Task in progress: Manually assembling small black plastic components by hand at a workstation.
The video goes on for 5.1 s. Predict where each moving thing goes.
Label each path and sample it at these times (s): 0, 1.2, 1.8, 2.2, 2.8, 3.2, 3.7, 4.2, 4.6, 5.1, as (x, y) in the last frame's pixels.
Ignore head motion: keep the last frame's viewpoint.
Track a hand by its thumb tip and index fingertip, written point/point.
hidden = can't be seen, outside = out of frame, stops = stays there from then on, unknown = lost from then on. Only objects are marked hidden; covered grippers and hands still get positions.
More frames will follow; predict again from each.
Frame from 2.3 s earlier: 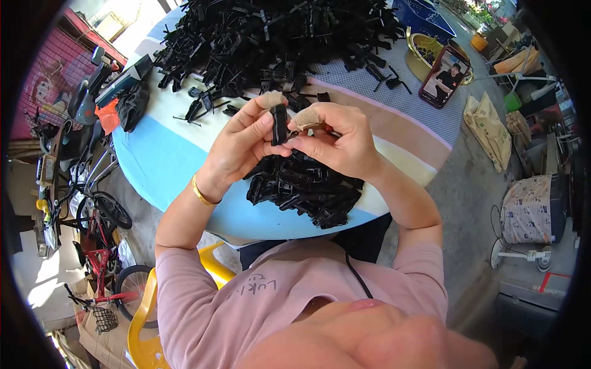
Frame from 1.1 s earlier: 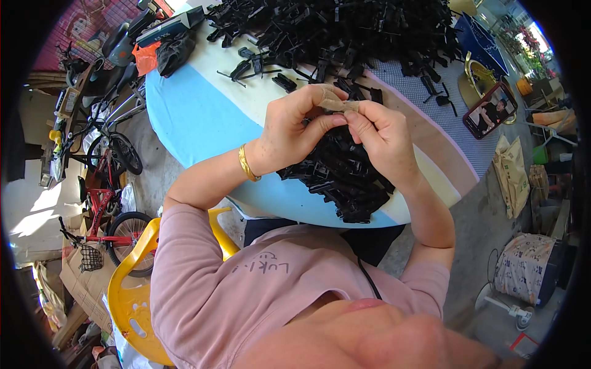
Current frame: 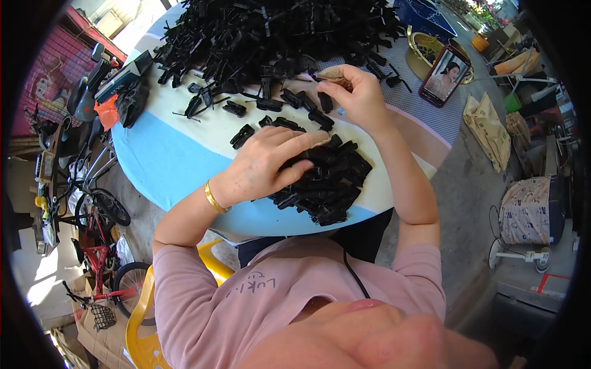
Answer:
small blue-handled trimming knife: (331, 83) (307, 110) (305, 129) (307, 136) (311, 119) (309, 124) (308, 137) (337, 89) (286, 101) (286, 100)
black plastic clip: hidden (288, 105) (277, 115) (268, 125) (287, 125) (283, 114) (276, 117) (314, 149) hidden hidden
left hand: (303, 166)/(314, 140) (291, 123)/(279, 93) (291, 124)/(284, 102) (289, 126)/(282, 113) (280, 118)/(288, 98) (293, 129)/(291, 97) (290, 128)/(284, 106) (312, 159)/(314, 128) (255, 93)/(259, 72) (262, 104)/(273, 96)
right hand: (321, 87)/(322, 79) (309, 104)/(298, 101) (298, 115)/(294, 118) (295, 120)/(294, 129) (294, 130)/(300, 119) (302, 115)/(301, 113) (296, 119)/(289, 125) (325, 94)/(324, 88) (286, 109)/(283, 95) (295, 104)/(293, 100)

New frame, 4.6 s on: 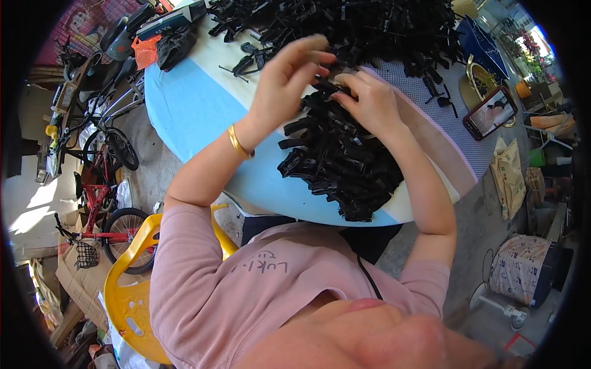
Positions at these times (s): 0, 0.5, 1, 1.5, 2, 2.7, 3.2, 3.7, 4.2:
small blue-handled trimming knife: (342, 88) (341, 87) (340, 86) (345, 104) (363, 116) (361, 94) (368, 104) (363, 121) (369, 127)
black plastic clip: hidden hidden (297, 65) (331, 72) (343, 87) (336, 79) (341, 109) (340, 94) (337, 108)
left hand: (321, 70)/(330, 50) (317, 83)/(331, 79) (317, 73)/(313, 61) (315, 80)/(344, 45) (341, 98)/(344, 77) (334, 88)/(337, 61) (338, 104)/(349, 85) (347, 111)/(351, 84) (347, 119)/(349, 97)
right hand: (339, 95)/(340, 81) (349, 93)/(347, 89) (345, 91)/(347, 87) (342, 104)/(343, 98) (356, 93)/(353, 97) (350, 99)/(352, 95) (351, 108)/(360, 102) (358, 101)/(347, 101) (360, 108)/(352, 109)

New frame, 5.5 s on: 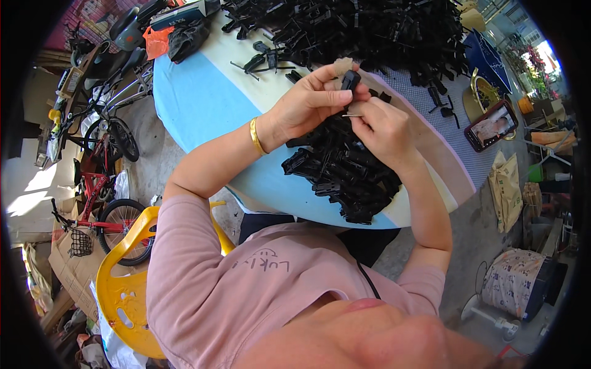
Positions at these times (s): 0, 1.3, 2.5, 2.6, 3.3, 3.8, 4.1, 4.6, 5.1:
small blue-handled trimming knife: (353, 115) (369, 115) (370, 130) (369, 129) (384, 116) (374, 103) (360, 130) (380, 118) (365, 125)
black plastic clip: (349, 83) (344, 91) (352, 103) (351, 104) hidden hidden hidden hidden hidden
black plastic clip: hidden hidden (300, 79) (300, 79) (302, 84) (359, 85) (363, 102) (355, 96) (354, 103)
left hand: (346, 92)/(359, 67) (339, 77)/(357, 71) (359, 118)/(363, 94) (358, 117)/(361, 97) (299, 78)/(320, 71) (339, 90)/(352, 76) (349, 125)/(365, 78) (356, 115)/(366, 85) (357, 117)/(364, 98)
right hand: (357, 113)/(355, 111) (365, 116)/(374, 111) (367, 112)/(358, 115) (365, 112)/(356, 115) (386, 107)/(377, 103) (366, 112)/(370, 96) (358, 133)/(364, 127) (384, 108)/(372, 100) (364, 113)/(354, 115)

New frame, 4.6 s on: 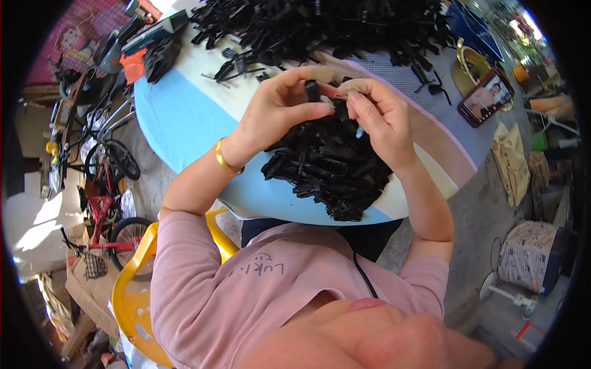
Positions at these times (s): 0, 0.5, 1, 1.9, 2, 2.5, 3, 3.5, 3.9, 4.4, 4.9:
small blue-handled trimming knife: (351, 109) (337, 118) (347, 99) (349, 108) (349, 109) (344, 123) (374, 108) (351, 97) (326, 126) (351, 100) (348, 111)
black plastic clip: (312, 91) (312, 98) (331, 96) (325, 111) (324, 99) (307, 105) hidden hidden hidden hidden hidden
black plastic clip: hidden hidden hidden hidden hidden hidden hidden (270, 47) (309, 78) (318, 108) (324, 92)
left hand: (324, 109)/(332, 75) (327, 112)/(332, 90) (328, 110)/(320, 61) (329, 124)/(322, 114) (329, 111)/(321, 102) (322, 114)/(324, 94) (320, 89)/(304, 57) (285, 52)/(275, 39) (311, 79)/(313, 59) (340, 129)/(331, 67) (328, 103)/(322, 77)
right hand: (352, 97)/(340, 90) (334, 105)/(324, 109) (333, 106)/(336, 89) (335, 119)/(331, 104) (348, 101)/(341, 93) (335, 108)/(334, 111) (368, 96)/(363, 96) (340, 108)/(345, 92) (327, 123)/(331, 112) (332, 106)/(342, 101) (348, 96)/(338, 96)

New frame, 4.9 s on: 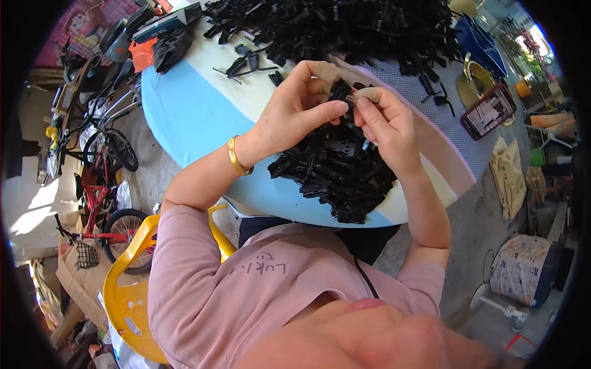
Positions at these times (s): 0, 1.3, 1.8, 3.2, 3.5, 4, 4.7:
small blue-handled trimming knife: (360, 115) (366, 105) (368, 111) (386, 96) (388, 95) (365, 89) (362, 87)
black plastic clip: (339, 95) (313, 77) (342, 114) hidden hidden hidden hidden
left hand: (342, 106)/(337, 80) (306, 65)/(326, 51) (339, 126)/(353, 96) (323, 98)/(332, 72) (331, 122)/(347, 85) (332, 100)/(346, 77) (330, 123)/(346, 81)
right hand: (361, 101)/(351, 100) (350, 115)/(361, 100) (348, 119)/(356, 111) (389, 84)/(378, 81) (384, 79)/(382, 74) (365, 94)/(366, 82) (364, 90)/(367, 85)

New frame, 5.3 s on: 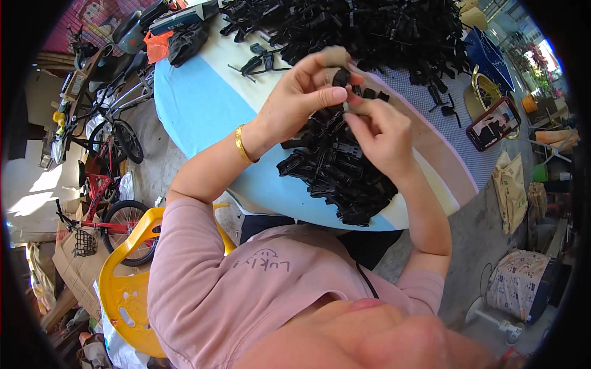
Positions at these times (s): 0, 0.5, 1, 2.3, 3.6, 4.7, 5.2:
small blue-handled trimming knife: (349, 111) (365, 127) (367, 108) (366, 136) (389, 98) (387, 107) (390, 109)
black plastic clip: (340, 81) (348, 101) (342, 84) (338, 109) hidden hidden hidden
left hand: (342, 94)/(346, 58) (349, 115)/(353, 94) (342, 95)/(347, 64) (353, 119)/(354, 100) (366, 60)/(362, 62) (384, 104)/(384, 81) (377, 98)/(383, 74)
right hand: (352, 118)/(354, 111) (363, 110)/(356, 112) (359, 116)/(361, 107) (361, 115)/(350, 117) (367, 106)/(387, 82) (390, 98)/(382, 93) (390, 92)/(382, 92)

